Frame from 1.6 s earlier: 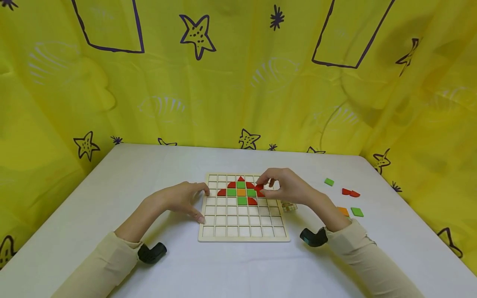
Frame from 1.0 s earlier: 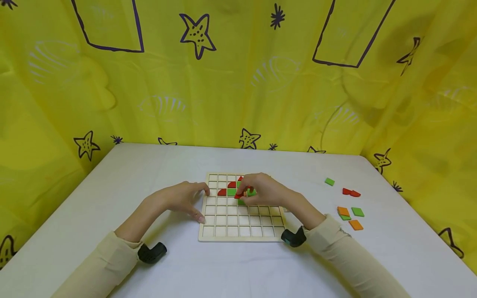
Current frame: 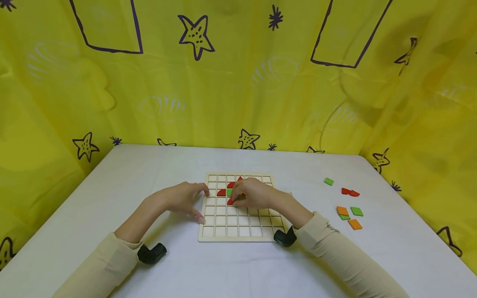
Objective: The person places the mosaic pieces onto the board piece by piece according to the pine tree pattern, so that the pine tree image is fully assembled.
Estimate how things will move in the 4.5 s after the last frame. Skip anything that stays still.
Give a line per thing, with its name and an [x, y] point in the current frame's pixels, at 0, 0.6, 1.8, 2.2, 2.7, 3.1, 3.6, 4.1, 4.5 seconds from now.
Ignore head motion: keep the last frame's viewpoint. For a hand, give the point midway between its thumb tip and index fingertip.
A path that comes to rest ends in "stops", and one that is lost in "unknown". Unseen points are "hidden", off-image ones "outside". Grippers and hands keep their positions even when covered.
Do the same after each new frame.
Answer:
orange square mosaic piece: [342, 210] [342, 210] [342, 210] [342, 210] [342, 210] [342, 210] [341, 210] [338, 210] [326, 203]
right hand: [236, 206] [253, 195] [307, 203] [321, 205] [336, 207] [344, 211] [345, 214] [341, 214] [329, 208]

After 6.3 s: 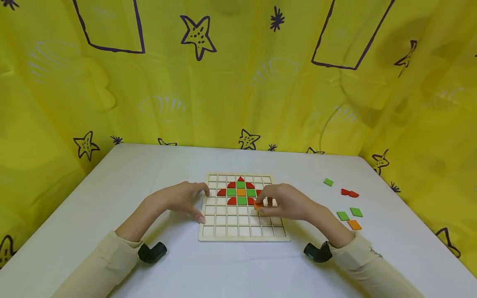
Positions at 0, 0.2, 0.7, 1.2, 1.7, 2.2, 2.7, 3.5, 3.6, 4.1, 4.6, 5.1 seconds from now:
orange square mosaic piece: [259, 206] [252, 209] [244, 210] stops
right hand: [262, 210] [255, 212] [248, 214] [245, 215] [255, 212] [275, 212] [297, 211] [336, 212] [339, 214] [345, 220] stops

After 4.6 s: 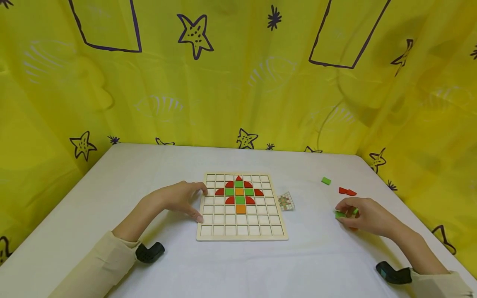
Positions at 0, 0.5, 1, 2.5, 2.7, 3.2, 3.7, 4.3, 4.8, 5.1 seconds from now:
green square mosaic piece: [340, 214] [338, 215] [324, 207] [266, 202] [260, 207] [253, 210] stops
right hand: [341, 218] [340, 219] [329, 213] [270, 207] [263, 211] [256, 212] [256, 212] [283, 203] [310, 197] [324, 195]

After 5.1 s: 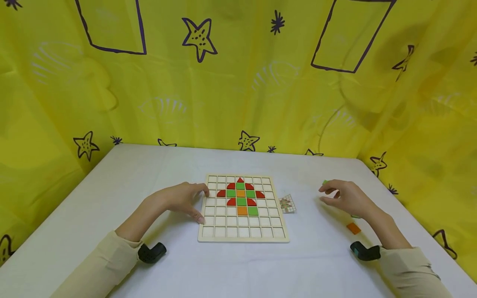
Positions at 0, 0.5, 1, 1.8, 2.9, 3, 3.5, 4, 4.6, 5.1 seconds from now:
red quarter-circle mosaic piece: [352, 196] [352, 196] [352, 196] [352, 195] [336, 192] [333, 192] [315, 193] [297, 196] [276, 202] [264, 211]
right hand: [325, 198] [344, 198] [352, 198] [352, 198] [340, 193] [336, 193] [320, 193] [302, 195] [280, 202] [268, 211]

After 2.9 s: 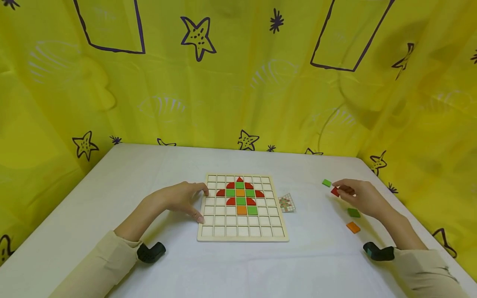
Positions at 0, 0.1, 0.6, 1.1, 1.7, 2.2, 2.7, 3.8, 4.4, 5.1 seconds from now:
red quarter-circle mosaic piece: [335, 191] [332, 191] [315, 192] [297, 195] [275, 201] [264, 210] stops
right hand: [339, 192] [336, 192] [320, 192] [302, 195] [279, 202] [267, 210] [265, 211] [302, 197] [331, 192] [344, 195]

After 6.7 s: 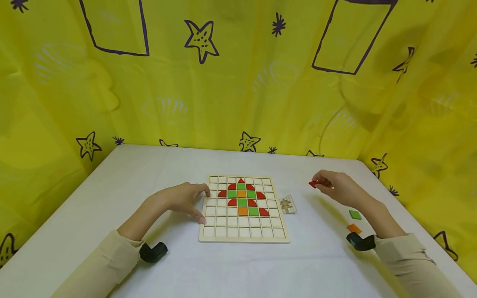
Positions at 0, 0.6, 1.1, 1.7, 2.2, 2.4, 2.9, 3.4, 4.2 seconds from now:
red quarter-circle mosaic piece: [314, 183] [283, 185] [268, 186] [265, 189] [251, 192] [243, 196] [224, 209] stops
right hand: [319, 188] [289, 189] [273, 190] [270, 192] [256, 197] [247, 200] [228, 209] [225, 210] [240, 206]

